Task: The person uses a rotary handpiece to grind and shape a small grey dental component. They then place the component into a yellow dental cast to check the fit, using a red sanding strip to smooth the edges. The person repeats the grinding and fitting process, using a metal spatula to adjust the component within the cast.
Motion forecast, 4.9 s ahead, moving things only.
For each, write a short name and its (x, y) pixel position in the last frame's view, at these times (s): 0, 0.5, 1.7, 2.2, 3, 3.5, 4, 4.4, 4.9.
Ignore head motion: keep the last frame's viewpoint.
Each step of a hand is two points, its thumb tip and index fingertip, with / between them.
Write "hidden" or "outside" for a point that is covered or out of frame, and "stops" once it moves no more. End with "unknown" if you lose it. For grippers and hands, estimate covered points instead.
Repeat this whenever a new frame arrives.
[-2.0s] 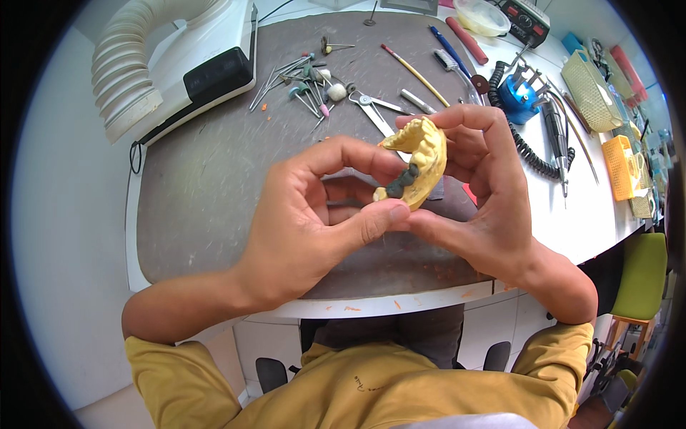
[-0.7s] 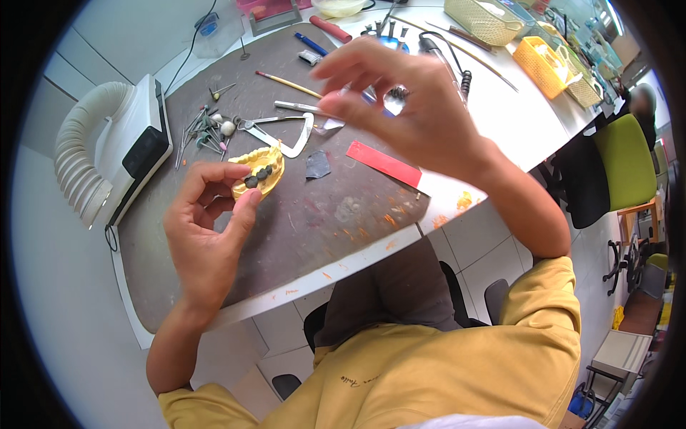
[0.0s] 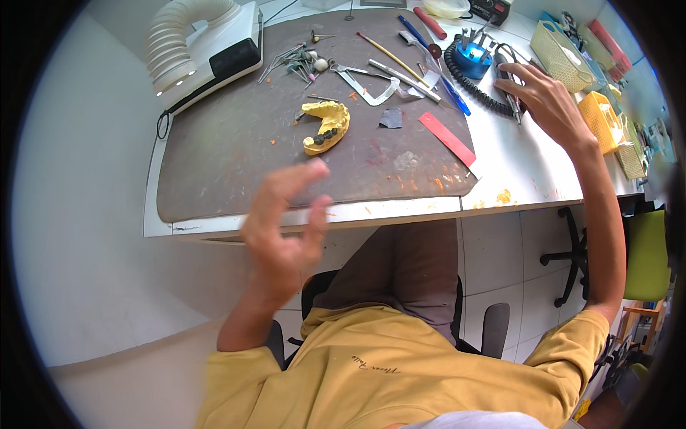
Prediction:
rotary handpiece with coiled cord: (508, 84) (616, 130) (577, 165) (540, 150) (592, 134) (480, 127) (468, 141) (471, 124) (540, 99)
brown cutting disc on mandrel: (434, 50) (434, 50) (434, 50) (434, 50) (409, 30) (356, 106) (384, 128) (397, 110) outside
thin metal bur: (520, 122) (636, 109) (533, 156) (397, 35) (402, 45) (405, 50) stops
left hand: (325, 197)/(316, 164) (511, 231)/(528, 193) (564, 176)/(556, 122) (392, 39)/(389, 39) (406, 23)/(410, 30) (336, 90)/(364, 99) (364, 115)/(385, 111) (439, 140)/(448, 121) (561, 170)/(556, 137)
right hand: (523, 92)/(503, 81) (589, 134)/(600, 107) (565, 175)/(574, 137) (546, 165)/(545, 135) (577, 133)/(591, 107) (474, 144)/(466, 103) (466, 161)/(457, 113) (487, 147)/(475, 99) (553, 83)/(515, 69)

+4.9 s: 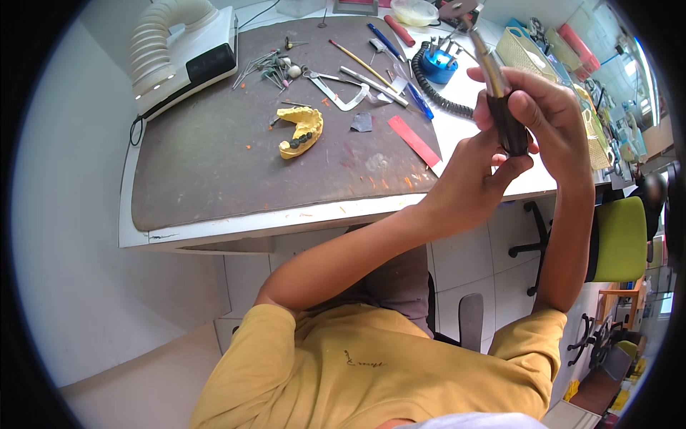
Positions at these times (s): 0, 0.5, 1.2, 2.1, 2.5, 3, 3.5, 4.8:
rotary handpiece with coiled cord: (501, 102) (527, 70) (464, 93) (462, 86) stops
red sanding strip: (416, 144) (416, 144) (416, 144) (403, 132) (403, 129) (405, 130) (399, 130) (352, 154)
brown cutting disc on mandrel: (459, 10) (506, 13) (415, 80) (410, 87) stops
left hand: (522, 165)/(516, 135) (495, 181)/(482, 124) (376, 166)/(374, 132) (311, 156)/(306, 138) stops
right hand: (512, 88)/(477, 76) (523, 54)/(510, 35) (459, 95)/(458, 80) (414, 139)/(423, 130) (414, 134)/(416, 121) (416, 132)/(418, 122) (412, 131)/(409, 122) (343, 149)/(342, 139)

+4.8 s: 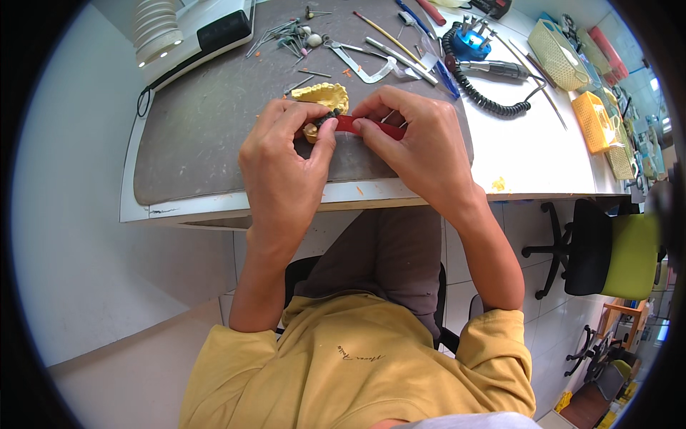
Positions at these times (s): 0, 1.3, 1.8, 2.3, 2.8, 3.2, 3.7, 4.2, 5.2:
small grey dental bridge: (327, 116) (329, 113) (329, 113) (321, 116) (325, 114) (320, 114) (374, 120) (359, 124) (366, 116)
rotary handpiece with coiled cord: (498, 69) (498, 69) (498, 69) (498, 69) (498, 69) (496, 70) (485, 67) (490, 70) (595, 115)
red sanding strip: (375, 128) (374, 128) (372, 129) (370, 127) (370, 127) (418, 130) stops
brown cutting disc on mandrel: (442, 63) hidden hidden hidden hidden (456, 63) (449, 64) (450, 64) hidden
left hand: (330, 123)/(323, 111) (323, 121)/(323, 111) (327, 114)/(318, 113) (323, 120)/(316, 113) (322, 119)/(314, 111) (316, 117)/(314, 110) (369, 126)/(370, 99) (362, 130)/(363, 114) (554, 177)/(565, 130)
right hand: (365, 123)/(364, 112) (361, 123)/(364, 111) (359, 123)/(363, 115) (361, 123)/(365, 119) (366, 122)/(370, 120) (486, 68)/(487, 64) (486, 74)/(484, 64) (484, 71)/(485, 66) (595, 128)/(585, 87)

